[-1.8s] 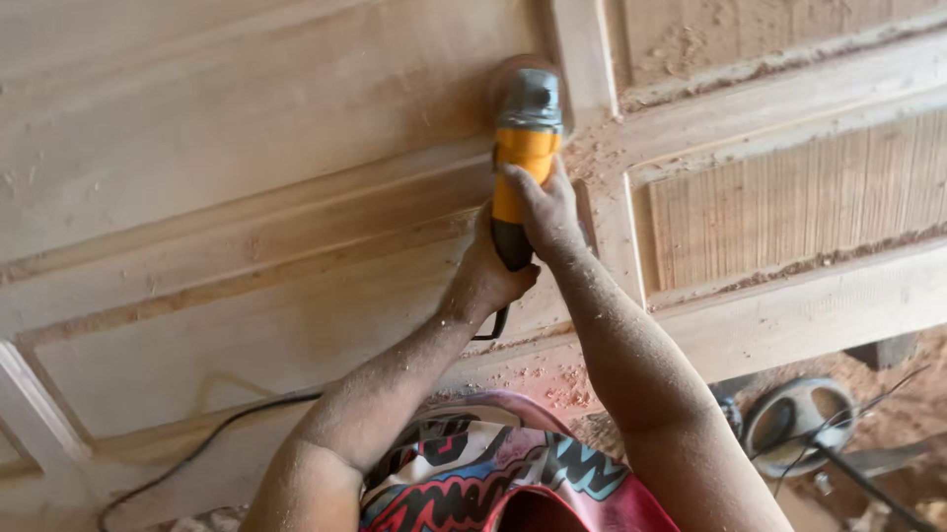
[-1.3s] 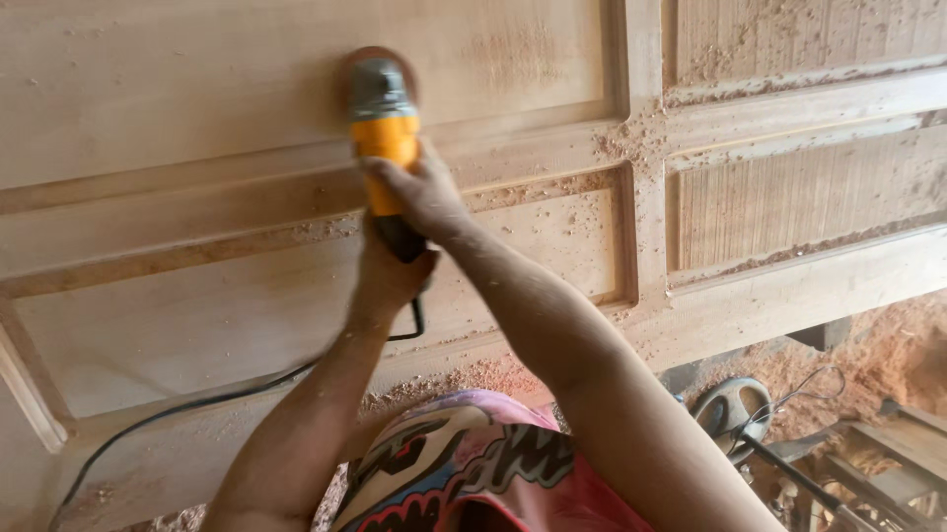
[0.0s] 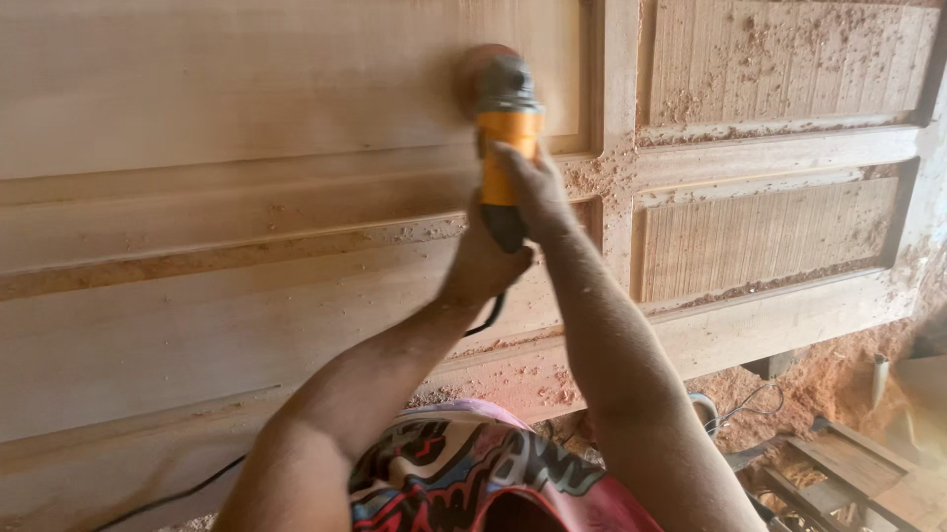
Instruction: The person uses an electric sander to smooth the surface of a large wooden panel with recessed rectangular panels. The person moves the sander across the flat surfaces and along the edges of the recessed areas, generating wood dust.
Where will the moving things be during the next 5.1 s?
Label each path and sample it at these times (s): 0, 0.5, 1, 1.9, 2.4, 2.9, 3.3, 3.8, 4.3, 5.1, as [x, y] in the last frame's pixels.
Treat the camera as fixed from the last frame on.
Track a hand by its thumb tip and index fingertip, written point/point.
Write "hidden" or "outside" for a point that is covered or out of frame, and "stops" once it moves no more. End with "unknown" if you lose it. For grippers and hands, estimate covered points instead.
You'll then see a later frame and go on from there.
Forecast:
yellow corded electric disc sander: [507, 143] [401, 131] [456, 117] [326, 110] [473, 91] [513, 90] [472, 85] [523, 77] [510, 80] [513, 100]
left hand: [528, 249]/[493, 181] [459, 234]/[426, 177] [474, 228]/[444, 158] [389, 224]/[344, 165] [491, 209]/[453, 149] [511, 207]/[476, 138] [499, 194]/[455, 134] [535, 184]/[498, 122] [544, 180]/[501, 131] [543, 201]/[518, 147]
right hand: [499, 144]/[510, 133] [402, 147]/[413, 133] [447, 120]/[454, 117] [325, 119]/[339, 110] [463, 84]/[466, 83] [502, 86]/[498, 94] [457, 84]/[458, 85] [509, 73]/[503, 78] [499, 73]/[493, 76] [507, 99]/[505, 98]

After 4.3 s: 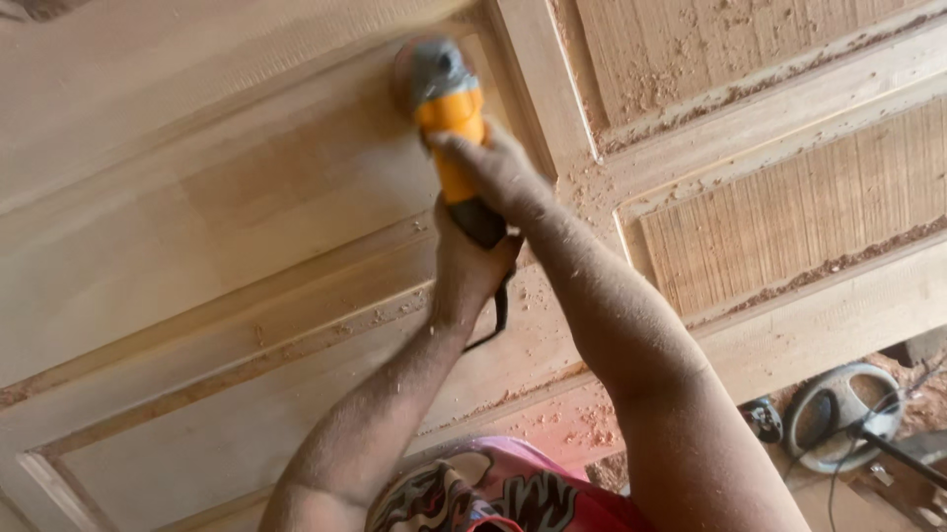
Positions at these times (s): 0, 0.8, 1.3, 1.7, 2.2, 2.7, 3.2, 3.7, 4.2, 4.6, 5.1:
yellow corded electric disc sander: [456, 136] [469, 151] [453, 197] [473, 195] [500, 206] [405, 250] [508, 240] [491, 258] [374, 279] [553, 198] [324, 267]
left hand: [522, 227]/[466, 188] [530, 246]/[493, 193] [516, 277]/[476, 216] [508, 297]/[454, 230] [523, 304]/[478, 233] [468, 333]/[420, 286] [549, 338]/[494, 272] [525, 358]/[475, 296] [460, 342]/[401, 313] [573, 316]/[535, 239] [427, 319]/[388, 291]
right hand: [437, 141]/[447, 129] [457, 160]/[469, 143] [442, 202]/[459, 183] [458, 210]/[472, 191] [488, 211]/[501, 190] [390, 268]/[410, 235] [496, 251]/[509, 214] [482, 269]/[490, 238] [365, 299]/[382, 264] [550, 196]/[560, 177] [322, 280]/[345, 246]

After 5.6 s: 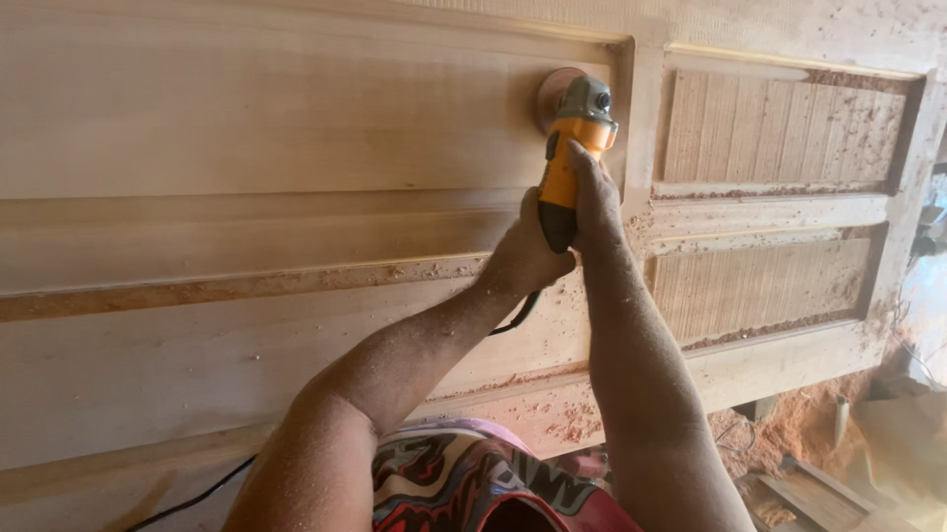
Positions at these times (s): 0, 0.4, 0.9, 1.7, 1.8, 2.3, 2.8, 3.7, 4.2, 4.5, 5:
yellow corded electric disc sander: [571, 155] [374, 145] [586, 152] [309, 129] [384, 129] [588, 130] [536, 148] [522, 163] [534, 119] [507, 136] [283, 158]
left hand: [566, 255]/[538, 193] [446, 243]/[403, 193] [580, 259]/[551, 189] [389, 231]/[331, 184] [440, 233]/[387, 177] [576, 230]/[550, 161] [542, 244]/[516, 187] [543, 261]/[504, 197] [544, 220]/[515, 171] [542, 235]/[531, 178] [372, 249]/[348, 217]
right hand: [572, 146]/[558, 147] [374, 149]/[384, 138] [587, 144]/[577, 141] [289, 127]/[302, 121] [375, 122]/[381, 117] [591, 116]/[574, 120] [528, 145]/[520, 144] [527, 165]/[526, 152] [528, 119]/[519, 115] [501, 139]/[501, 133] [270, 170]/[291, 157]

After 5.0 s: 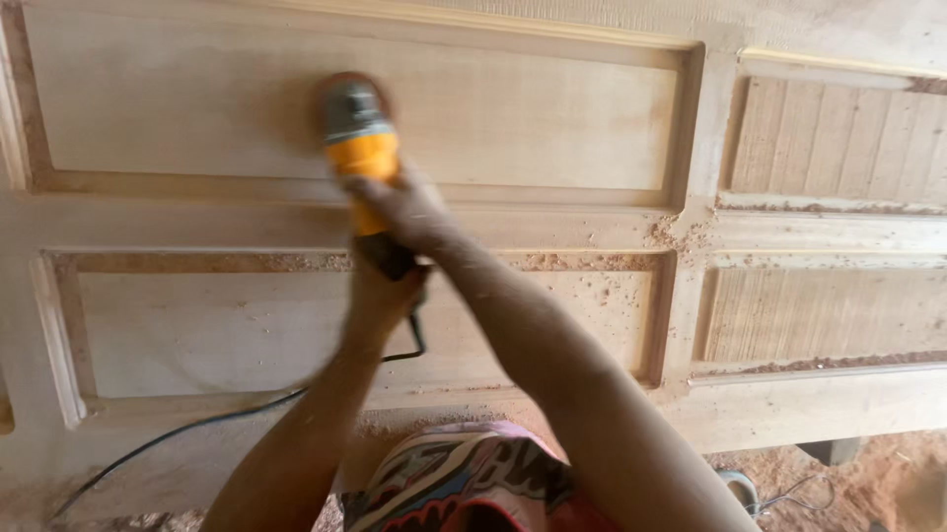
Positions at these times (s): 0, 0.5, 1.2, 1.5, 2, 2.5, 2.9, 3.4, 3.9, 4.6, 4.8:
yellow corded electric disc sander: [367, 170] [522, 137] [365, 151] [335, 188] [591, 218] [625, 211] [609, 172] [612, 173] [641, 308] outside outside
left hand: [435, 253]/[416, 223] [547, 239]/[507, 184] [408, 254]/[368, 202] [396, 257]/[346, 210] [583, 318]/[562, 250] [626, 306]/[589, 244] [629, 267]/[608, 211] [616, 275]/[584, 218] [562, 432]/[549, 338] outside outside/[301, 511]
right hand: [356, 180]/[373, 168] [510, 138]/[510, 133] [359, 153]/[369, 159] [333, 168]/[354, 172] [585, 211]/[577, 206] [621, 208]/[613, 201] [607, 173]/[599, 163] [609, 174]/[600, 168] [646, 303]/[636, 272] outside/[917, 519] outside/[939, 512]

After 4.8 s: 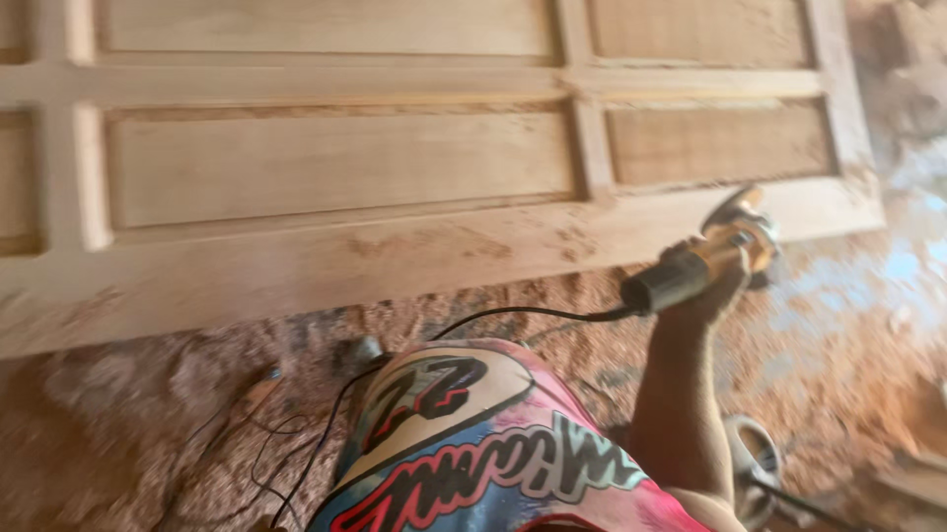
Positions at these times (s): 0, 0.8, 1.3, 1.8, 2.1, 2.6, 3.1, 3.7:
yellow corded electric disc sander: [710, 259] [705, 235] [578, 189] [563, 187] [495, 182] [488, 174] [504, 175] [512, 187]
left hand: [282, 415]/[252, 384] [542, 319]/[508, 276] [596, 254]/[558, 206] [571, 239]/[548, 201] [522, 236]/[493, 196] [513, 230]/[478, 198] [529, 228]/[497, 199] [535, 243]/[504, 205]
right hand: [745, 252]/[730, 227] [711, 228]/[700, 225] [575, 184]/[568, 186] [564, 182]/[560, 186] [501, 180]/[503, 184] [493, 175]/[490, 178] [508, 175]/[507, 177] [521, 188]/[523, 192]

